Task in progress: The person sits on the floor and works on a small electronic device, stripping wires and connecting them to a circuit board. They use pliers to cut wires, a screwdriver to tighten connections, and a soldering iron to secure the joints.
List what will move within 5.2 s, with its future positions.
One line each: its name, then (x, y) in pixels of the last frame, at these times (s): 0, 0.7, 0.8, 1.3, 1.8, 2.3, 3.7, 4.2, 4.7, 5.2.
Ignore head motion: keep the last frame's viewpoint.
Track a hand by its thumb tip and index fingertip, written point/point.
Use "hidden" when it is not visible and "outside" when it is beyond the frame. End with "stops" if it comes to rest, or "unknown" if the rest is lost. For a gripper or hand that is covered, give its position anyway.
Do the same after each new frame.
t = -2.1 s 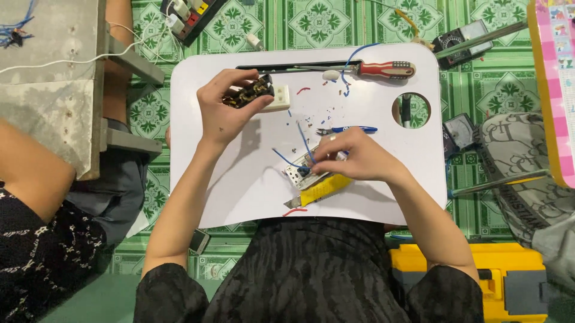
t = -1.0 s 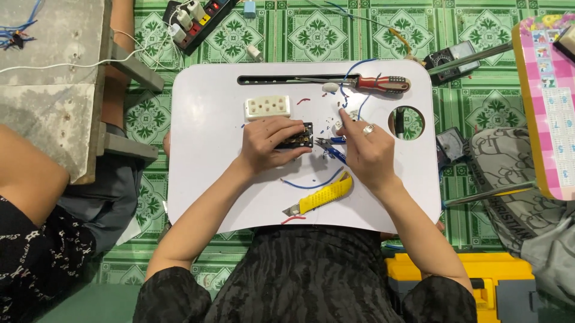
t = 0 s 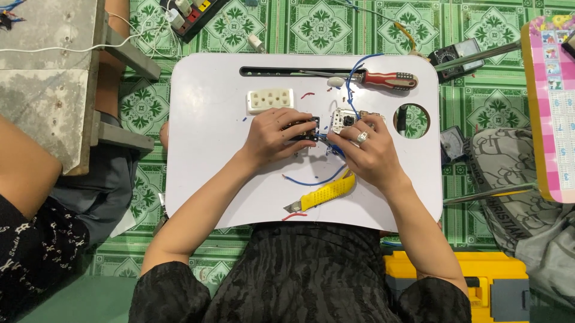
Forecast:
black socket base with brass contacts: (297, 129) (299, 133) (299, 132) (304, 136) (309, 135) (307, 132) hidden hidden hidden (270, 71)
white switch module with blue wires: (358, 123) (358, 122) (358, 122) (357, 119) (350, 121) (346, 113) hidden hidden hidden (313, 14)
left hand: (316, 142)/(318, 124) (317, 146)/(319, 134) (317, 146)/(319, 134) (319, 145)/(320, 137) (319, 150)/(320, 136) (317, 145)/(320, 131) unknown

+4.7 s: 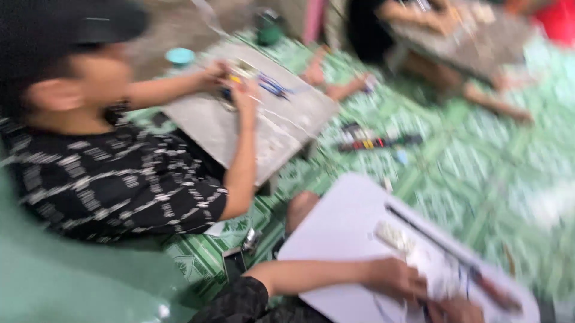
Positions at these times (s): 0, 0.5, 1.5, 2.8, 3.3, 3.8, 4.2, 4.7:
black socket base with brass contacts: hidden (417, 271) outside outside outside (429, 321) stops
white switch module with blue wires: hidden (468, 271) outside outside stops
left hand: (416, 303)/(433, 298) (433, 289)/(436, 273) outside outside outside outside outside outside
right hand: (438, 308)/(441, 311) (439, 280)/(441, 282) outside outside outside outside outside outside

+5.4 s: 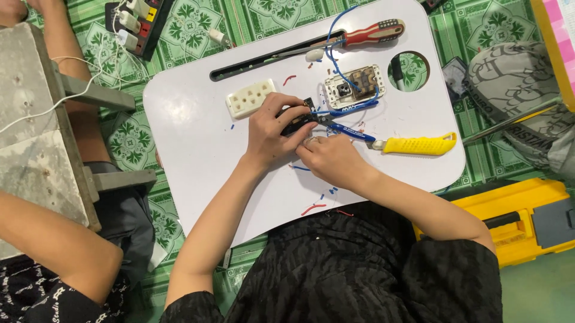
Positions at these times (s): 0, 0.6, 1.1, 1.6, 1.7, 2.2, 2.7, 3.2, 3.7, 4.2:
black socket base with brass contacts: (296, 118) (299, 122) (301, 132) (294, 128) (293, 127) (297, 132) stops
screwdriver with red striped handle: (353, 37) (353, 37) (353, 37) (353, 37) (353, 37) (359, 40) (381, 66) (358, 92) (359, 93) (372, 95)
left hand: (314, 121)/(308, 111) (321, 129)/(313, 120) (323, 137)/(314, 129) (325, 151)/(324, 142) (331, 153)/(318, 150) (329, 151)/(324, 151) (265, 101)/(275, 100) (256, 98)/(264, 95) (264, 97)/(271, 94) (266, 108)/(274, 108)
right hand: (308, 152)/(304, 150) (327, 157)/(326, 156) (338, 157)/(331, 149) (369, 99)/(370, 96) (386, 46)/(384, 43) (369, 44)/(367, 28) (380, 76)/(382, 63) (359, 98)/(365, 82) (366, 98)/(366, 83) (389, 97)/(423, 60)

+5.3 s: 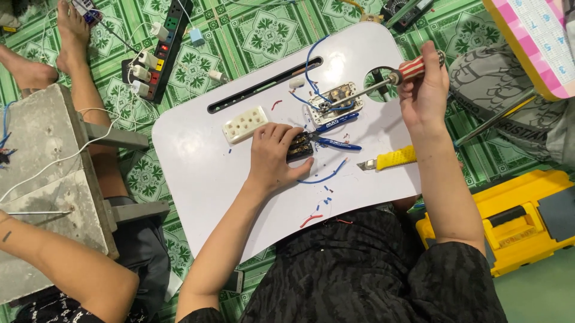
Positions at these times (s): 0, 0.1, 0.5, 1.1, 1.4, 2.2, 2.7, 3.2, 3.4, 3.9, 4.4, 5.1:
black socket base with brass contacts: (296, 148) (295, 148) (279, 136) (285, 137) (286, 137) (285, 137) (270, 128) (280, 132) (285, 132) (291, 131) (289, 135) (288, 136)
white switch module with blue wires: (335, 102) (335, 102) (335, 102) (335, 102) (335, 102) (335, 102) (337, 94) (325, 103) stops
screwdriver with red striped handle: (398, 76) (397, 77) (383, 104) (390, 122) (386, 125) (385, 133) stops
left hand: (313, 159)/(301, 130) (309, 156)/(301, 130) (295, 136)/(279, 123) (302, 137)/(285, 124) (302, 137)/(286, 125) (301, 137)/(284, 124) (263, 126)/(263, 110) (263, 124)/(269, 105) (269, 125)/(273, 107) (284, 130)/(276, 113) (291, 134)/(282, 114) (294, 133)/(274, 129)
right hand: (427, 44)/(424, 59) (426, 45)/(424, 52) (407, 64)/(406, 75) (403, 90)/(411, 93) (401, 95)/(409, 94) (388, 96)/(407, 82) (297, 109)/(300, 109) (300, 112)/(303, 111) (296, 118)/(299, 118) (292, 124)/(296, 124) (292, 126)/(295, 127) (299, 129)/(299, 129)

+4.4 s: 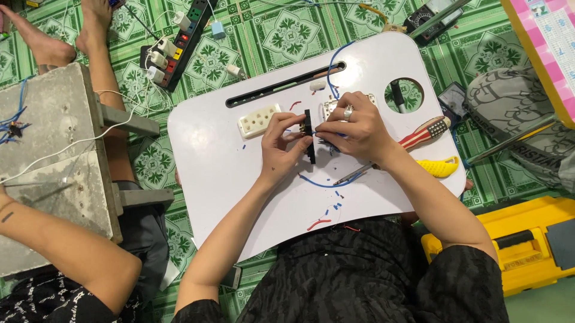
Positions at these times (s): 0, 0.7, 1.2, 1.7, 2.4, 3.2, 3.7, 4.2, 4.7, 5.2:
black socket base with brass contacts: (308, 136) (307, 137) (306, 135) (303, 133) (295, 139) (296, 140) (299, 138) (295, 136) stops
left hand: (311, 136)/(304, 114) (314, 135)/(295, 129) (310, 131)/(302, 118) (314, 137)/(299, 109) (311, 142)/(294, 124) (310, 144)/(295, 127) (310, 143)/(298, 127) (307, 138)/(298, 123) (309, 139)/(294, 115) (307, 136)/(292, 111)
right hand: (314, 128)/(318, 129) (320, 132)/(320, 131) (320, 132)/(321, 128) (319, 140)/(314, 123) (308, 145)/(311, 139) (310, 144)/(314, 144) (311, 139)/(313, 142) (313, 134)/(314, 135) stops

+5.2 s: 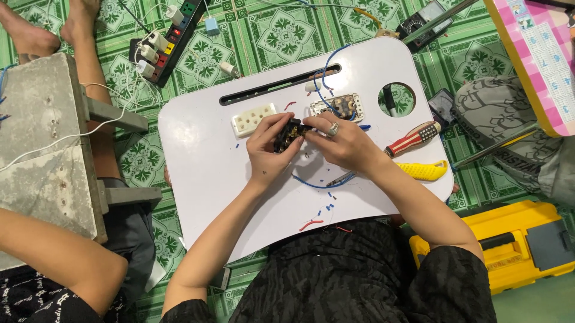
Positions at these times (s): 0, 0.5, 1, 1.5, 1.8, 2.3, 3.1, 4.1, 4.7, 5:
left hand: (303, 136)/(289, 111) (304, 139)/(290, 112) (304, 139)/(291, 111) (305, 141)/(297, 116) (307, 144)/(301, 119) (307, 142)/(302, 118) (306, 137)/(297, 112) stops
right hand: (310, 134)/(308, 136) (306, 135)/(310, 135) (307, 135)/(312, 134) (305, 139)/(311, 125) (306, 141)/(315, 123) (307, 142)/(310, 120) (368, 147)/(368, 142) (373, 145)/(376, 145) (362, 158)/(368, 152) (360, 160)/(365, 158)

